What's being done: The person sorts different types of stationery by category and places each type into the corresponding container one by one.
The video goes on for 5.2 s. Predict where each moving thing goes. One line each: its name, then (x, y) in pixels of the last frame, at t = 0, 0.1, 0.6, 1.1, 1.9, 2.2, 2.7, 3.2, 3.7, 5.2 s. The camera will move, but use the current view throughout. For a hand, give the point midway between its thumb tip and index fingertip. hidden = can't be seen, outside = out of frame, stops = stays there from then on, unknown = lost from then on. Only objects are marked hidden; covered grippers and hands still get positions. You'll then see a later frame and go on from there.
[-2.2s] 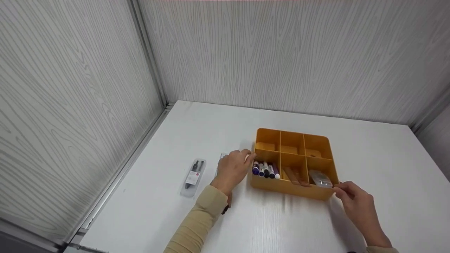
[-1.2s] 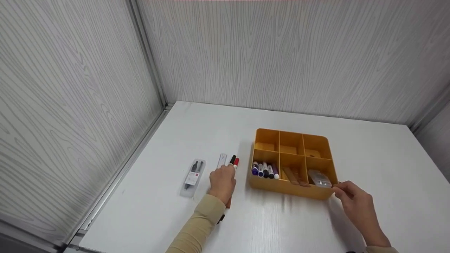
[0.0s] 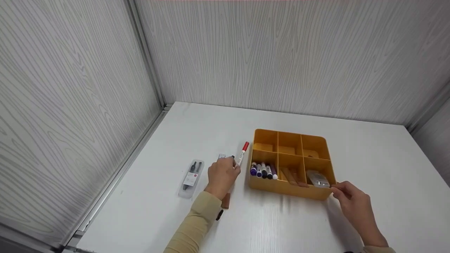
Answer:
red-capped white marker: (242, 155) (242, 152) (262, 156) (267, 163) hidden hidden (273, 169) stops
black-capped white marker: (233, 158) (233, 158) (233, 158) (233, 158) (233, 158) (233, 158) (233, 158) (233, 158) (233, 165) (251, 157)
left hand: (235, 164) (236, 161) (252, 159) (260, 164) (268, 166) (268, 165) (253, 153) (228, 161) (224, 168) (246, 158)

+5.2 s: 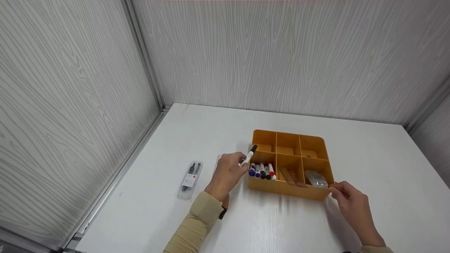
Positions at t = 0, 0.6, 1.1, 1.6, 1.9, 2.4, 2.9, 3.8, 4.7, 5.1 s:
black-capped white marker: (248, 157) (264, 164) (265, 167) stops
left hand: (245, 158) (259, 167) (264, 166) (263, 167) (261, 161) (242, 163) (233, 186) (226, 196) (252, 158) (273, 153)

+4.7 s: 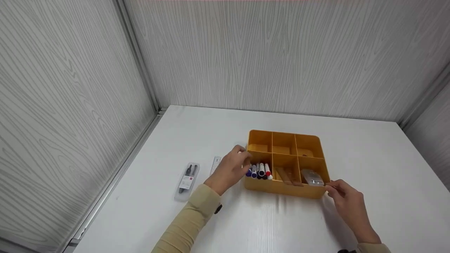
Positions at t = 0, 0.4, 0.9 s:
left hand: (248, 158) (269, 153) unknown

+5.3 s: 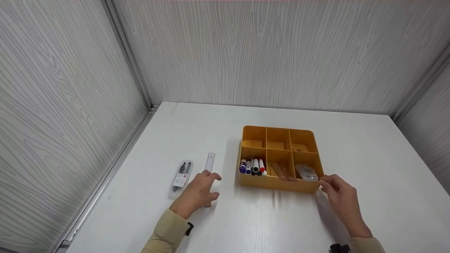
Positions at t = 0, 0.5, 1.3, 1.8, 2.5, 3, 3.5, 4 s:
left hand: (216, 183) (211, 198) (218, 188) (230, 166) (267, 147) (289, 142) (298, 144) unknown

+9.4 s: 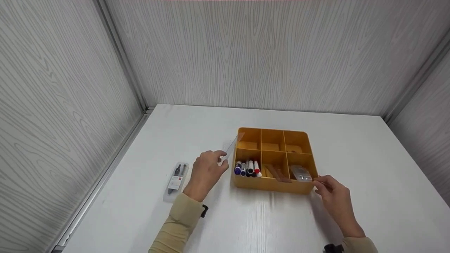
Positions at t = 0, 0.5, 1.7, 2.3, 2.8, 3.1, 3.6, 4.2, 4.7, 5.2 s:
clear plastic ruler: (231, 147) (259, 153) hidden (271, 174) stops
compass in clear plastic case: (176, 182) (176, 182) (176, 182) (176, 182) (176, 182) (176, 182) (176, 182) (179, 175) (185, 173) (196, 164)
left hand: (224, 155) (250, 158) (272, 174) (262, 161) (214, 145) (192, 152) (178, 171) (177, 177) (183, 174) (194, 166)

